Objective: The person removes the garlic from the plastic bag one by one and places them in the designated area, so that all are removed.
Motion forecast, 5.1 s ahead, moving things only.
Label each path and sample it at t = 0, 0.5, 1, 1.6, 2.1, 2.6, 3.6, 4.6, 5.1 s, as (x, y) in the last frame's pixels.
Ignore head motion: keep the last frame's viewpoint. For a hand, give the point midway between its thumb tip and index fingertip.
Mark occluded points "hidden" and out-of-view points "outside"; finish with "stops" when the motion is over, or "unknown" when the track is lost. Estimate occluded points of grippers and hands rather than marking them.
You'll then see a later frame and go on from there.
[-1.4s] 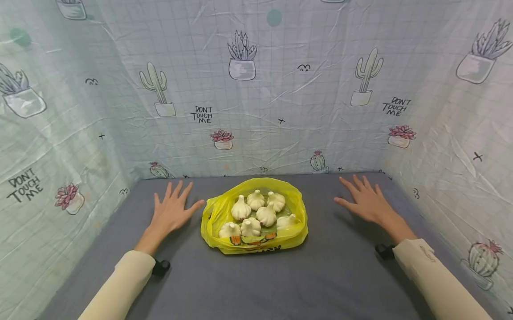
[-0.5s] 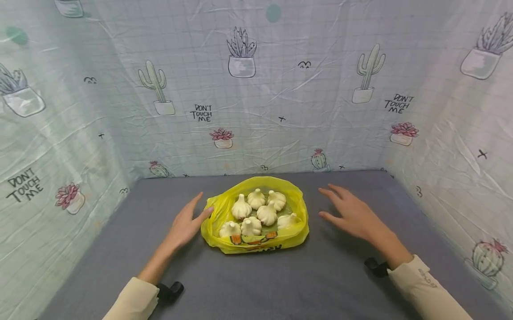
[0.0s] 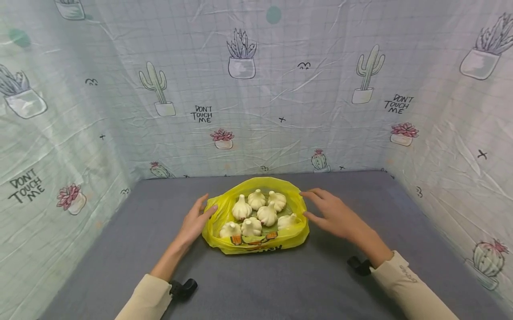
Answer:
white garlic bulb: (285, 222) (285, 222) (285, 222) (285, 222) (285, 222) (285, 222) (284, 220) (291, 210) (298, 201)
left hand: (210, 200) (218, 198) (219, 201) (220, 209) stops
right hand: (300, 206) (289, 212) (285, 216) (287, 216) (288, 215) (289, 215) (285, 215) (293, 202) (303, 194)

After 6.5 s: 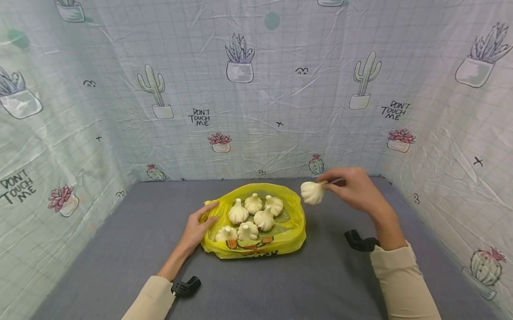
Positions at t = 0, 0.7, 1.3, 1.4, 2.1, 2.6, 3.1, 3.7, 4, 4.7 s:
white garlic bulb: (312, 192) (315, 190) (318, 189) (318, 189) (319, 189) stops
right hand: (320, 185) (324, 183) (326, 182) stops

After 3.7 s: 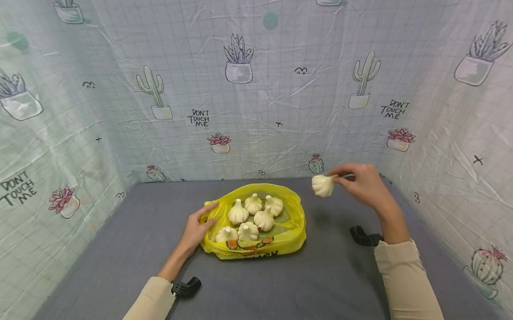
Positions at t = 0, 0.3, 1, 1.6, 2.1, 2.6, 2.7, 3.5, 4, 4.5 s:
white garlic bulb: (322, 186) (324, 185) (322, 186) (321, 189) (321, 193) (321, 197) stops
right hand: (331, 178) (331, 178) (328, 179) (327, 181) (325, 183) (323, 186) (323, 187) (323, 188) (322, 183) (315, 180)

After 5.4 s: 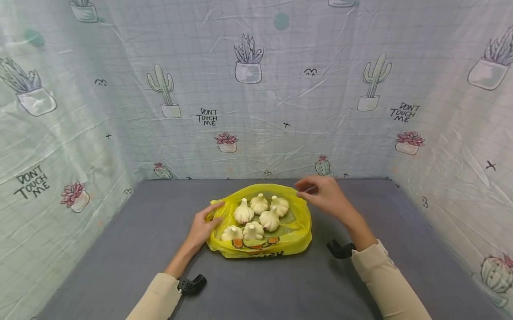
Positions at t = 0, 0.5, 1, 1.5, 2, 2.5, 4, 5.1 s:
white garlic bulb with purple spot: (269, 220) (269, 220) (269, 220) (269, 220) (270, 219) (270, 219) (276, 213) (285, 207)
right hand: (294, 192) (279, 198) (272, 201) (270, 206) (269, 208) (270, 213) (280, 207) (292, 201)

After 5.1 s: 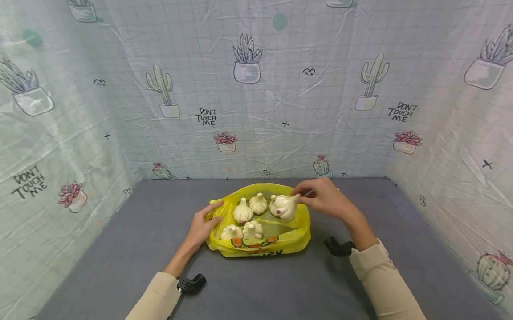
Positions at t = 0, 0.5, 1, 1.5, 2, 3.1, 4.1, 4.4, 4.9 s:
white garlic bulb with purple spot: (285, 206) (295, 197) (306, 190) (316, 186) (324, 183) (335, 180) (342, 178) (344, 179) (347, 180)
right hand: (291, 200) (303, 191) (314, 185) (325, 181) (333, 178) (344, 174) (352, 172) (353, 173) (356, 173)

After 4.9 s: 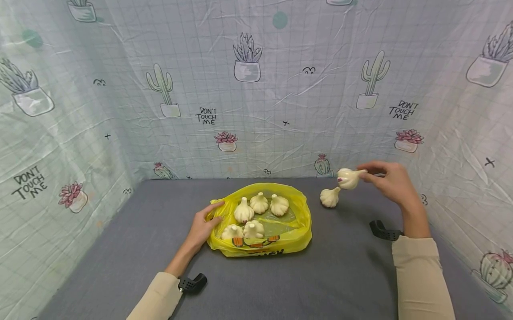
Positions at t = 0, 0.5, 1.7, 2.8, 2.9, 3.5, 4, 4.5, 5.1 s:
white garlic bulb with purple spot: (348, 179) (351, 180) (355, 184) (355, 195) (355, 195) stops
right hand: (357, 171) (360, 172) (363, 177) (360, 187) stops

